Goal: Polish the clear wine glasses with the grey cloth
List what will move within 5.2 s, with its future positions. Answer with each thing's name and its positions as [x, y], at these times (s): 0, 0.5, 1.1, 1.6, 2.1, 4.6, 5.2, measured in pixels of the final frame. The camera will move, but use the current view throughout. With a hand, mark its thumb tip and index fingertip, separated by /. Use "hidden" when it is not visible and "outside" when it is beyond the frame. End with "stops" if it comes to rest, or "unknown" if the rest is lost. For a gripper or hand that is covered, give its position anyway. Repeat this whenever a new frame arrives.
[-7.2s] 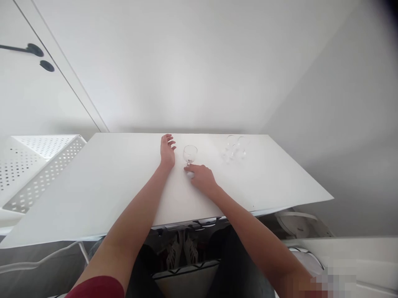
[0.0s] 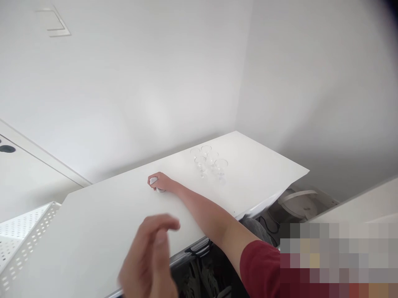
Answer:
grey cloth: [155, 182] [159, 187] [164, 193] [164, 195] [165, 195] [158, 184] [158, 184]
clear wine glass: [197, 154] hidden hidden hidden hidden [124, 190] [129, 195]
clear wine glass: [206, 152] [206, 152] [206, 152] [207, 152] [208, 152] [112, 209] [112, 209]
left hand: [171, 216]/[177, 214] [202, 159]/[212, 161] [201, 158]/[210, 157] [201, 158]/[209, 158] [202, 160]/[208, 161] [133, 200]/[136, 186] [234, 171]/[228, 158]

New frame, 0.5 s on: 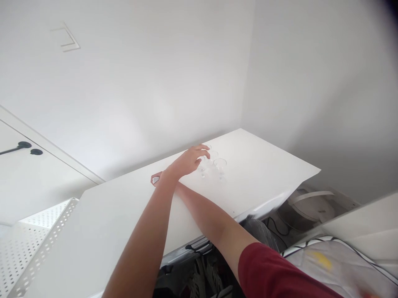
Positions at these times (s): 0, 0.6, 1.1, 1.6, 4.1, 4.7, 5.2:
grey cloth: [159, 186] [164, 192] [164, 194] [165, 194] [160, 184] stops
wide clear wine glass: [221, 166] [221, 166] [221, 166] [221, 166] [221, 166] [223, 168] [146, 231]
clear wine glass: [207, 151] [207, 151] [207, 152] [207, 152] [116, 207] stops
left hand: [199, 160]/[209, 161] [199, 159]/[208, 158] [199, 158]/[208, 158] [200, 160]/[207, 161] [130, 199]/[135, 186] [232, 172]/[227, 158] [154, 237]/[135, 215]

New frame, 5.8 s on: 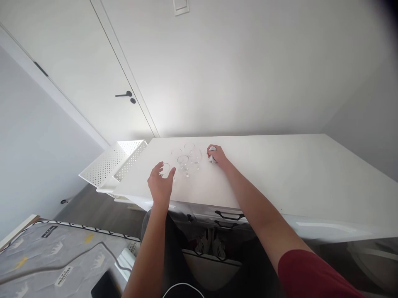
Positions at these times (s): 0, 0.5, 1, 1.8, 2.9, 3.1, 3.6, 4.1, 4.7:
grey cloth: [212, 154] [213, 153] [216, 159] [223, 151] [240, 148] [243, 147] [240, 147] [229, 148] [236, 150]
clear wine glass: [183, 164] [183, 164] [183, 164] [183, 164] [229, 153] [227, 145] [223, 145] [224, 144] [230, 146]
left hand: [174, 167]/[165, 162] [178, 170]/[162, 163] [174, 175]/[164, 174] [181, 174]/[181, 167] [228, 147]/[226, 148] [225, 140]/[224, 140] [225, 141]/[223, 140] [228, 143]/[227, 142] [232, 144]/[234, 141]
right hand: [210, 154]/[208, 153] [210, 154]/[209, 153] [214, 161]/[214, 159] [228, 150]/[230, 145] [234, 145]/[238, 154] [235, 146]/[237, 153] [240, 146]/[235, 150] [228, 154]/[232, 137] [235, 147]/[239, 140]

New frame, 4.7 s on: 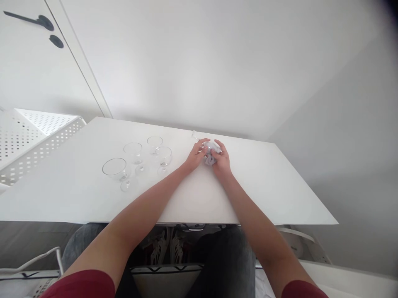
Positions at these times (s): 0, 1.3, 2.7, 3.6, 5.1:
grey cloth: [211, 152] [223, 153] [221, 153] [222, 150] hidden
clear wine glass: [205, 147] [218, 156] [217, 155] [214, 148] [215, 150]
left hand: [208, 146]/[210, 142] [218, 162]/[214, 166] [218, 161]/[215, 163] [214, 153]/[216, 152] [216, 155]/[213, 163]
right hand: [211, 149]/[215, 141] [232, 143]/[221, 144] [224, 147]/[220, 146] [231, 142]/[224, 144] unknown

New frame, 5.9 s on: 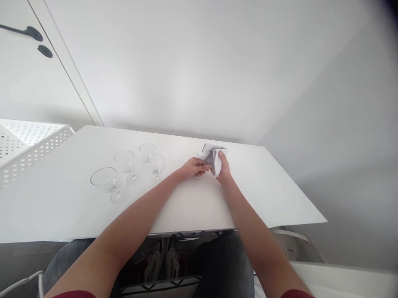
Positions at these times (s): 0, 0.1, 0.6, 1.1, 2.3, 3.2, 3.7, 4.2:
grey cloth: [213, 158] [208, 159] [211, 160] [214, 155] [204, 171] [212, 157] [199, 171] [199, 172]
clear wine glass: [208, 157] [205, 158] [206, 158] [210, 156] [202, 155] [198, 152] stops
left hand: [209, 169]/[205, 172] [206, 169]/[202, 171] [205, 170]/[201, 172] [209, 164]/[208, 166] [198, 151]/[205, 149] [193, 145]/[203, 147] [197, 147]/[204, 150] [199, 148]/[201, 150]
right hand: [214, 151]/[210, 152] [207, 156]/[209, 151] [213, 150]/[212, 151] [212, 152]/[214, 149] [206, 159]/[200, 168] [213, 150]/[213, 152] [203, 158]/[199, 161] [199, 160]/[197, 163]

